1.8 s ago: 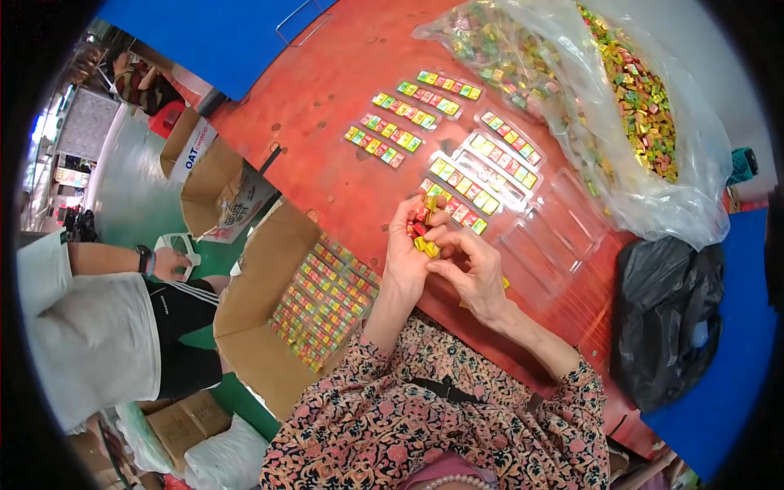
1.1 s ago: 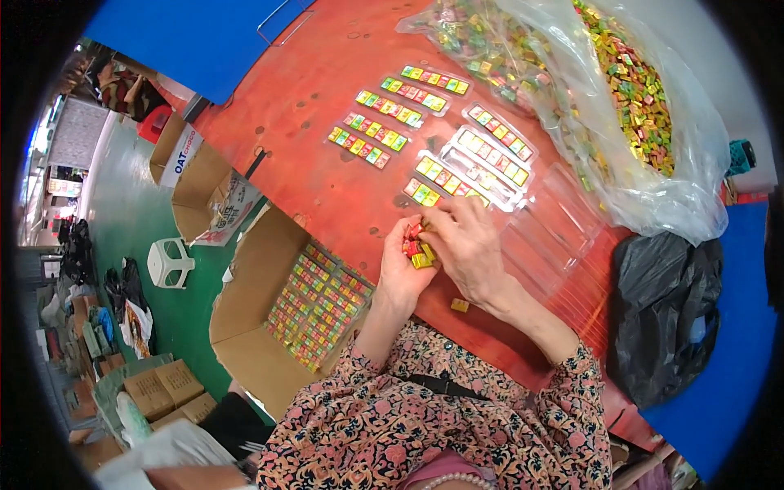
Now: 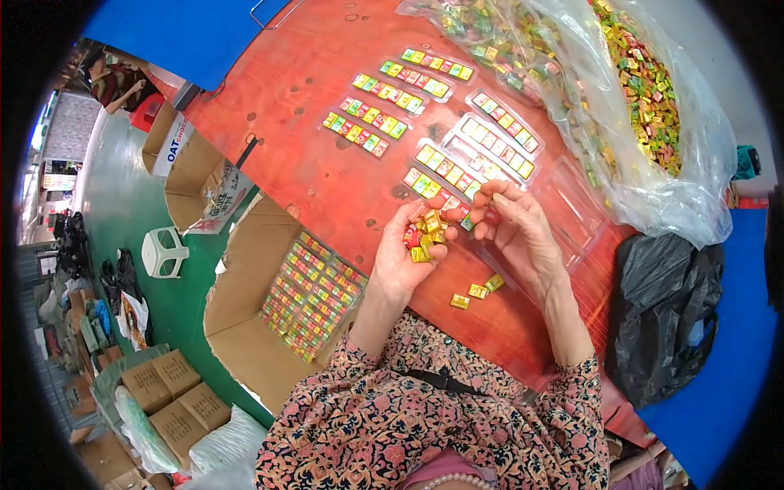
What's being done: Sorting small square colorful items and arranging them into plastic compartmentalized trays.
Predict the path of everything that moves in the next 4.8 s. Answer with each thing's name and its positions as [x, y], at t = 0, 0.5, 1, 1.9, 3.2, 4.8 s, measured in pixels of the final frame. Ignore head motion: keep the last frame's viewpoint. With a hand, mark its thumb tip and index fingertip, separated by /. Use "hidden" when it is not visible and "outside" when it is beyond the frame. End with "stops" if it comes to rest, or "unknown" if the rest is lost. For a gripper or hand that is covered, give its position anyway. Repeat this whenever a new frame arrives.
handful of colorful wrapped candies: [425, 235] [420, 248] [422, 241] [420, 242] [416, 244] [438, 251]
left hand: [411, 201]/[435, 201] [412, 210]/[443, 207] [416, 208]/[438, 210] [409, 207]/[439, 206] [414, 213]/[438, 210] [442, 227]/[447, 224]
right hand: [498, 193]/[483, 188] [438, 241]/[436, 225] [485, 148]/[484, 149] [492, 174]/[490, 176] [493, 206]/[497, 196] [464, 155]/[461, 149]

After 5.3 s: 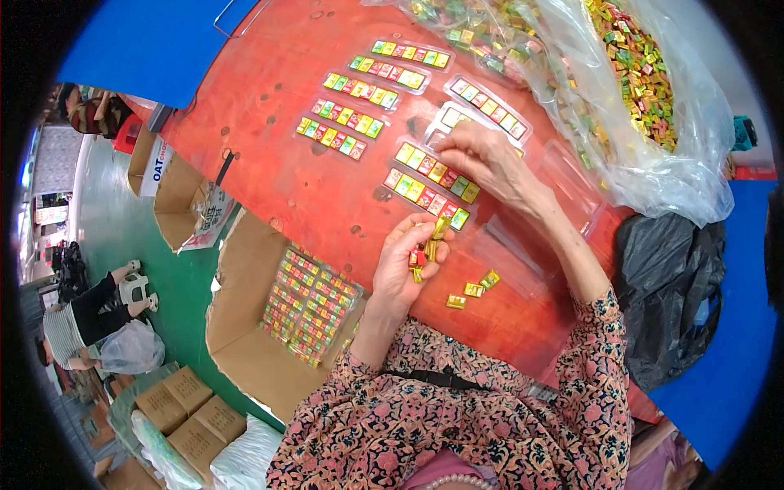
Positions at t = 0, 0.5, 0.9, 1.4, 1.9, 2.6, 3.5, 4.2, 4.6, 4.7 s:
few green wrapped candies: hidden hidden hidden hidden hidden [506, 145] [476, 119] [440, 191] [418, 235] [418, 234]
left hand: [427, 224]/[433, 218] [412, 226]/[417, 218] [419, 226]/[421, 220] [421, 229]/[423, 221] [422, 230]/[426, 224] [431, 231]/[432, 228] [436, 231]/[438, 229] [395, 219]/[431, 222] [402, 222]/[426, 220] [404, 223]/[428, 220]
right hand: [450, 159]/[446, 152] [456, 201]/[457, 185] [650, 122]/[656, 111] [648, 127]/[652, 118] [644, 122]/[650, 118] [511, 145]/[508, 139] [479, 124]/[481, 120] [441, 238]/[433, 218] [459, 173]/[458, 150] [464, 157]/[467, 143]

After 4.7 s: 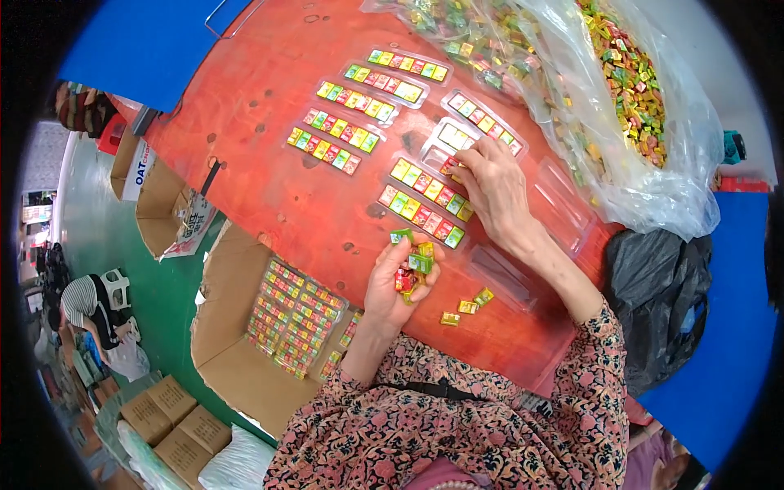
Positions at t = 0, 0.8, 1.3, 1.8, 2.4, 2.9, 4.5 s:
handful of colorful wrapped candies: [410, 265] [433, 263] [430, 277] [437, 270] [423, 273] [421, 271] [411, 272]
few green wrapped candies: [412, 250] [437, 253] [439, 273] [444, 265] [429, 272] [427, 269] [422, 269]
left hand: [397, 239]/[421, 236] [426, 238]/[443, 237] [436, 246]/[443, 241] [436, 245]/[445, 239] [422, 246]/[435, 241] [415, 242]/[432, 240] [402, 235]/[427, 240]
right hand: [458, 172]/[461, 158] [464, 166]/[464, 163] [427, 236]/[424, 228] [489, 171]/[486, 168] [446, 161]/[449, 155] [447, 161]/[452, 156] [502, 194]/[504, 188]

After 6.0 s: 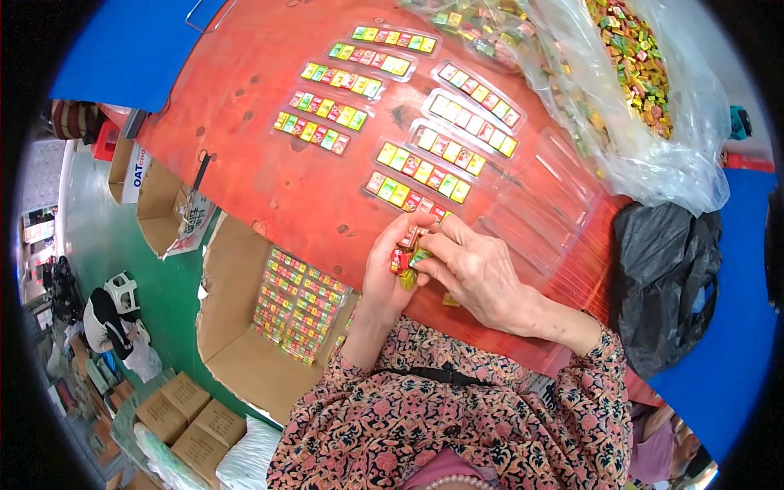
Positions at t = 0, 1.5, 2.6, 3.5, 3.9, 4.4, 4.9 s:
handful of colorful wrapped candies: [408, 256] [339, 217] [355, 176] [379, 180] stops
yellow wrapped candy: hidden [515, 155] [492, 155] [425, 130] stops
left hand: [398, 218]/[427, 216] [331, 178]/[357, 174] [371, 134]/[389, 134] [403, 147]/[412, 149] [404, 145]/[410, 147] [402, 142]/[411, 144] [406, 141]/[409, 140]
right hand: [426, 265]/[426, 245] [511, 134]/[493, 133] [490, 147]/[487, 133] [428, 127]/[425, 118] [429, 132]/[428, 124] [501, 166]/[496, 153] [510, 197]/[488, 176]

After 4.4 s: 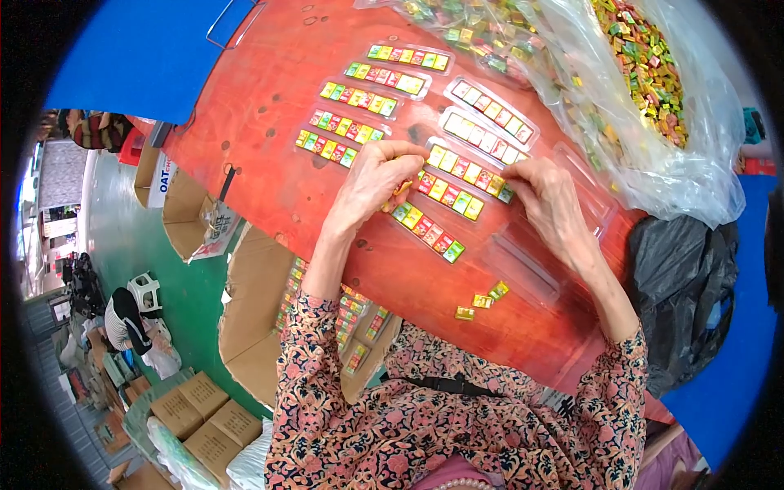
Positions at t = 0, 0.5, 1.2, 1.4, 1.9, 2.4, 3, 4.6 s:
handful of colorful wrapped candies: [401, 194] [397, 193] [391, 192] [390, 192] [374, 202] [382, 181] [397, 178] [367, 255]
left hand: [419, 160]/[428, 161] [423, 158]/[427, 156] [431, 162]/[434, 165] [410, 152]/[426, 158] [383, 164]/[406, 166] [394, 145]/[412, 145] [413, 147]/[425, 148] [363, 217]/[395, 208]
right hand: [516, 182]/[512, 169] [524, 213]/[503, 192] [529, 223]/[509, 194] [538, 216]/[517, 186] [522, 216]/[510, 197] [522, 213]/[506, 191] [520, 214]/[503, 188] [533, 203]/[522, 186]

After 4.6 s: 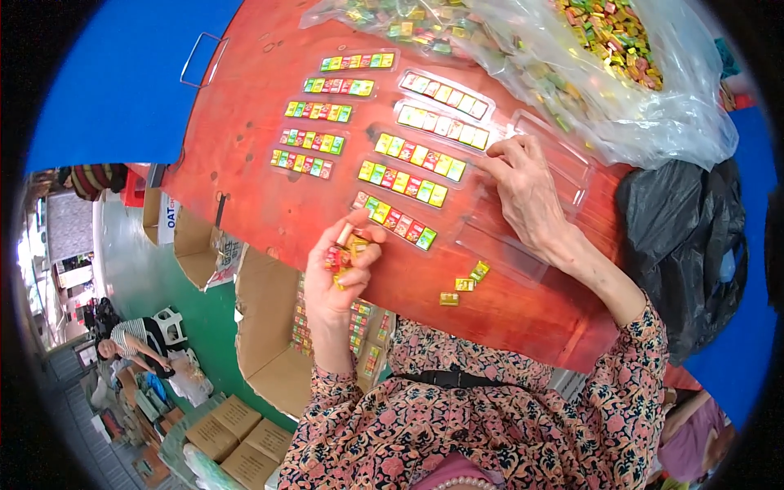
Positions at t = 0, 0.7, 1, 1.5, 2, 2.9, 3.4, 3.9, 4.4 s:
handful of colorful wrapped candies: [344, 255] [388, 285] [390, 287] [398, 287] [390, 273] [378, 250] [380, 244] [378, 232] [372, 231]
clear tray with candy rows: [420, 157] [420, 157] [420, 157] [420, 157] [420, 157] [420, 157] [415, 154] [412, 146] [407, 142]
left hand: [335, 220]/[363, 207] [378, 256]/[401, 248] [378, 256]/[400, 248] [387, 257]/[412, 247] [382, 241]/[407, 233] [374, 217]/[399, 212] [372, 212]/[398, 206] [371, 199]/[396, 196] [369, 196]/[391, 193]
right hand: [500, 178]/[484, 163] [486, 183]/[480, 173] [481, 186]/[476, 177] [435, 240]/[426, 224] [443, 250]/[424, 232] [520, 198]/[520, 160] [450, 178]/[458, 134] [436, 172]/[445, 124] [433, 189]/[438, 140]

